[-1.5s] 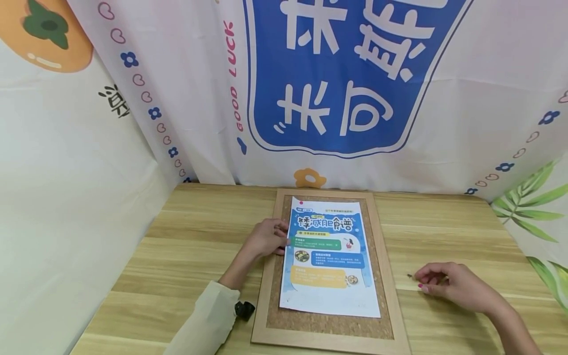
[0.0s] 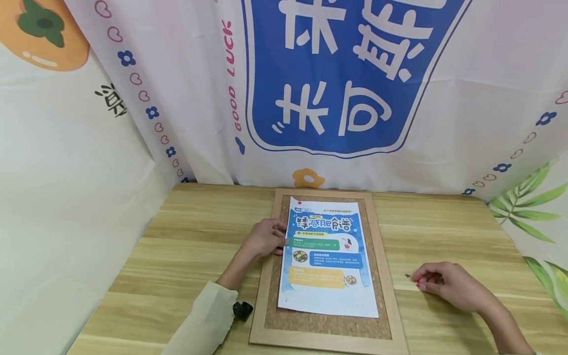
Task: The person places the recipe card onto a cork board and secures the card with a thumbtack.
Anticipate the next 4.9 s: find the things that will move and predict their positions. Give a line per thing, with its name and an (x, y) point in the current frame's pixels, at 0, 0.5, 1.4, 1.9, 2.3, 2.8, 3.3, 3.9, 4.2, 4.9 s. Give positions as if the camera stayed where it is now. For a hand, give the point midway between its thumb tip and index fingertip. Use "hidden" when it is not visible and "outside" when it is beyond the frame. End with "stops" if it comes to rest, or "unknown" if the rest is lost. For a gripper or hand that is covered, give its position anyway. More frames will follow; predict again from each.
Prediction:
pink thumbtack: (418, 284) (418, 284) (418, 283) (416, 281) (415, 280) (410, 274) (404, 266) (396, 257) (390, 250) (381, 234)
right hand: (406, 284) (406, 283) (405, 279) (404, 277) (403, 278) (399, 274) (392, 267) (385, 257) (380, 249) (370, 235)

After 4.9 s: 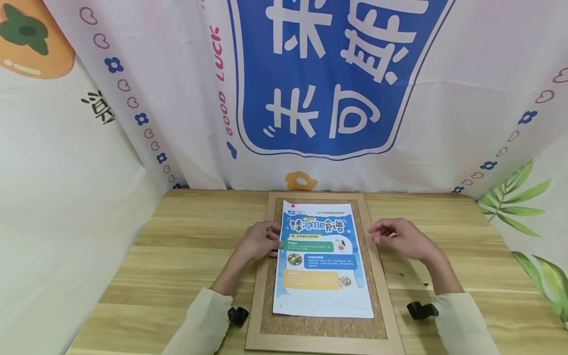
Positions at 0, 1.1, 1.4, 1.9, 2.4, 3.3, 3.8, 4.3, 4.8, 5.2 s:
pink thumbtack: (374, 235) (360, 214) (359, 212) (357, 209) (355, 207) (350, 206) (348, 206) (346, 207) stops
right hand: (363, 235) (349, 214) (348, 211) (346, 208) (345, 206) (340, 204) (338, 206) stops

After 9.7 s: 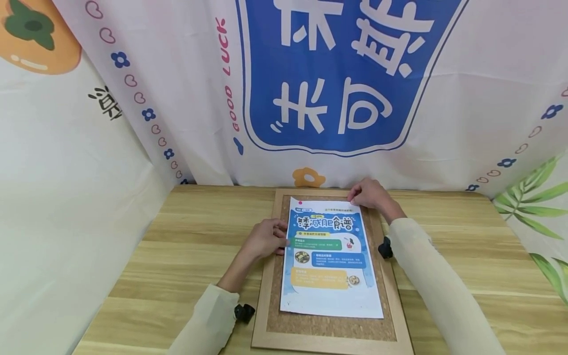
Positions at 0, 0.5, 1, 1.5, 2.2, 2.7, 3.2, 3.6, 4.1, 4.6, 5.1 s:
right hand: (342, 201) (342, 201) (347, 206) (350, 215) (353, 224) (357, 230) (372, 239) (387, 249) (396, 257) (401, 263) (405, 267)

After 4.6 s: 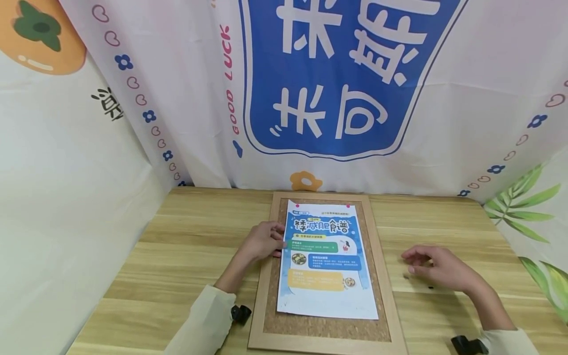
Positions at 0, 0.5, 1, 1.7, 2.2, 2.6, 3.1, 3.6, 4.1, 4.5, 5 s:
black thumbtack: (430, 287) (430, 287) (430, 287) (430, 287) (430, 287) (430, 287) (427, 287) (418, 281) (427, 289) (427, 287) (431, 290)
right hand: (395, 265) (400, 269) (407, 274) (417, 281) (421, 286) (422, 288) (415, 283) (403, 277) (412, 282) (414, 285) (419, 287)

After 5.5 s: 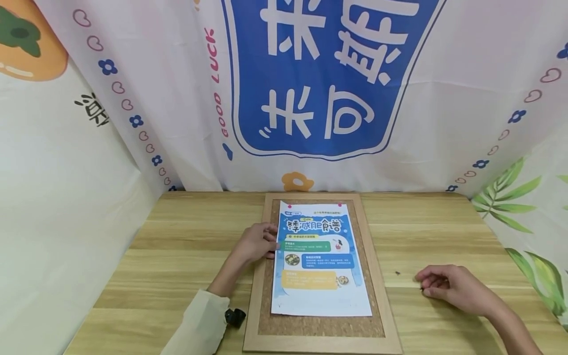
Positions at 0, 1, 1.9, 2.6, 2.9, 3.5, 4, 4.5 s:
black thumbtack: (422, 288) (419, 289) (401, 276) (385, 269) (378, 268) (365, 269) (359, 268) (349, 269)
right hand: (410, 286) (408, 289) (391, 275) (376, 269) (369, 267) (357, 267) (351, 267) (341, 268)

